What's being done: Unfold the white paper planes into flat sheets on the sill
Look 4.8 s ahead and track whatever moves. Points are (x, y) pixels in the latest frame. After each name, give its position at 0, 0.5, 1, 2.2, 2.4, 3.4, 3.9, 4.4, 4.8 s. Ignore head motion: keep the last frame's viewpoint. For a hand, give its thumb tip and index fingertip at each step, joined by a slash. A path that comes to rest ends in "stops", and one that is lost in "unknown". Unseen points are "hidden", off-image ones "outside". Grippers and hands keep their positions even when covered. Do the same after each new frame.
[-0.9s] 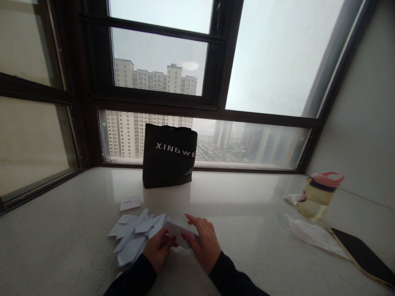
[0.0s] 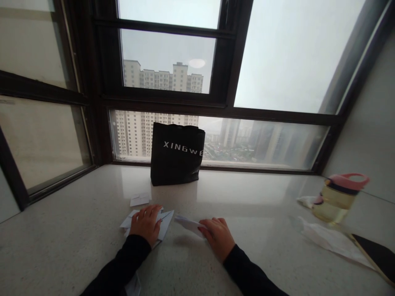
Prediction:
stack of folded paper boats: (190, 225) (189, 227) (188, 229) (187, 229) (187, 229) (187, 231) (183, 235) (189, 238) (187, 237)
folded white paper boat: hidden (147, 218) (151, 210) (142, 197) (141, 199) (141, 197) (185, 226) hidden hidden
left hand: (157, 220)/(162, 207) (146, 220)/(144, 214) (147, 210)/(143, 214) (130, 198)/(134, 197) (128, 197)/(133, 197) (132, 197)/(129, 188) (171, 224)/(177, 205) (182, 241)/(189, 229) (181, 239)/(178, 244)
right hand: (200, 227)/(198, 228) (198, 230)/(196, 230) (198, 230)/(194, 231) (197, 231)/(194, 232) (197, 231)/(193, 232) (197, 231)/(193, 232) (191, 241)/(185, 236) (192, 239)/(193, 237) (191, 240)/(190, 239)

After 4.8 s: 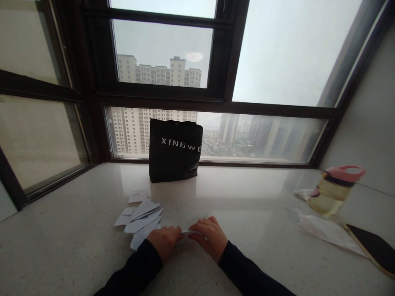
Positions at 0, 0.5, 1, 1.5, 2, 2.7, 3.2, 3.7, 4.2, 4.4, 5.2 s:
stack of folded paper boats: (186, 233) (208, 208) (214, 195) stops
white paper plane: (144, 209) (144, 209) (144, 209) (147, 205) (153, 190) (192, 229) (193, 229) (193, 227) (191, 228) (191, 231) (184, 241)
white paper plane: hidden hidden hidden hidden (148, 215) (148, 212) (141, 192) (167, 210) (171, 232) (171, 227) hidden
left hand: (180, 235)/(177, 239) (178, 229)/(176, 231) (180, 235)/(178, 239) (146, 211)/(145, 204) (145, 202)/(151, 195) (145, 217)/(148, 204) (138, 199)/(142, 197) (155, 218)/(160, 222) (172, 228)/(171, 208) (172, 222)/(175, 218) (178, 228)/(184, 235)
right hand: (190, 235)/(189, 234) (215, 206)/(217, 206) (222, 192)/(221, 185) (191, 233)/(188, 219) (196, 227)/(188, 221) (196, 227)/(196, 217) (198, 225)/(197, 215) (201, 223)/(199, 207) (196, 230)/(195, 218) (196, 230)/(191, 227) (195, 235)/(195, 213)

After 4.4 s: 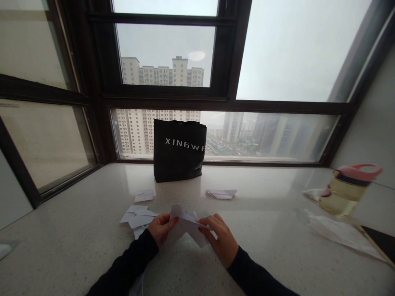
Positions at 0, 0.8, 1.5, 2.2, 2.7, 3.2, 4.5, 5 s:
white paper plane: (196, 229) (189, 239) (189, 238) (192, 237) (197, 227) (199, 224) (193, 223) (191, 243)
white paper plane: hidden (148, 218) (148, 218) (148, 218) (154, 218) (161, 201) hidden hidden
left hand: (177, 221)/(180, 217) (184, 226)/(190, 234) (188, 234)/(194, 232) (188, 249)/(191, 223) (161, 221)/(164, 210) (160, 199)/(161, 195) (188, 228)/(183, 232) (187, 225)/(195, 241)
right hand: (202, 229)/(197, 225) (201, 233)/(201, 212) (201, 232)/(200, 212) (198, 231)/(200, 218) (202, 222)/(212, 233) (203, 220)/(211, 230) (202, 224)/(201, 221) (193, 241)/(196, 241)

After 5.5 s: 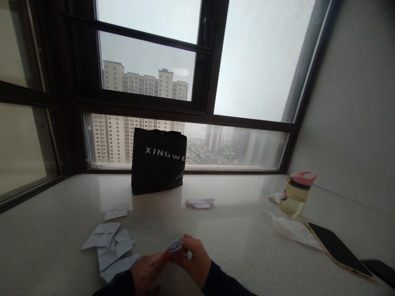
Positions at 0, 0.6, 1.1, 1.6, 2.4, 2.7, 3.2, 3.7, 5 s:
white paper plane: (174, 263) (172, 266) (172, 261) (185, 239) (208, 215) stops
folded paper squares: (101, 236) (101, 236) (101, 236) (101, 236) (101, 236) (101, 236) (101, 232) (144, 216) (161, 236)
left hand: (167, 251)/(177, 266) (168, 255)/(172, 283) (167, 246)/(169, 290) (164, 238)/(174, 272) (163, 243)/(177, 274) (176, 259)/(181, 278) (112, 241)/(114, 226) (136, 222)/(138, 211) (154, 234)/(149, 225)
right hand: (167, 258)/(173, 261) (170, 261)/(175, 262) (175, 253)/(172, 257) (189, 234)/(195, 239) (213, 213)/(217, 215) (214, 210)/(225, 200) (199, 221)/(198, 214) (171, 249)/(168, 240) (186, 232)/(182, 225)

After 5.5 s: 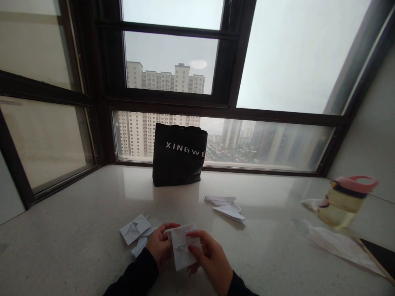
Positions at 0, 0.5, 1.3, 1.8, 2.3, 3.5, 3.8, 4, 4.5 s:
folded paper squares: (185, 246) (186, 247) (192, 245) (194, 240) (196, 236) (187, 244) (185, 246) (186, 244) (190, 239)
folded paper square: (135, 229) (135, 229) (135, 229) (143, 220) (169, 225) (184, 241) hidden hidden hidden
left hand: (181, 239)/(177, 228) (179, 232)/(181, 227) (174, 227)/(175, 215) (147, 215)/(149, 206) (165, 216)/(167, 209) (185, 239)/(183, 232) (188, 242)/(186, 234) (188, 242)/(186, 234) (177, 231)/(182, 230)
right hand: (190, 247)/(189, 237) (192, 250)/(188, 240) (196, 236)/(205, 249) (199, 233)/(207, 245) (202, 230)/(210, 244) (201, 232)/(201, 234) (194, 239)/(197, 244) (196, 237)/(199, 244) (201, 231)/(204, 239)

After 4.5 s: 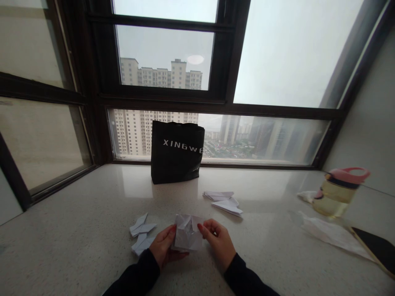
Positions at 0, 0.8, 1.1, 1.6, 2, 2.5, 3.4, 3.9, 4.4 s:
folded paper squares: (188, 234) (186, 240) (214, 227) (227, 221) stops
pointed folded paper piece: (143, 226) (143, 226) (143, 226) (143, 226) (143, 226) (144, 226) (182, 231) (180, 239) (182, 239)
pointed folded paper piece: (142, 244) (142, 244) (142, 244) (142, 244) (142, 244) (142, 244) (161, 241) (174, 242) (180, 242)
left hand: (176, 226)/(181, 225) (185, 237)/(187, 234) (186, 236)/(189, 239) (188, 240)/(190, 245) (189, 239)/(191, 243) (146, 224)/(138, 222) (163, 238)/(154, 235) (174, 226)/(178, 231) (185, 249)/(183, 225)
right hand: (200, 226)/(202, 233) (192, 236)/(196, 242) (216, 223)/(227, 230) (231, 217)/(236, 222) (233, 217)/(236, 215) (216, 212)/(219, 201) (191, 237)/(193, 246) (190, 242)/(195, 250) (190, 243)/(193, 237)

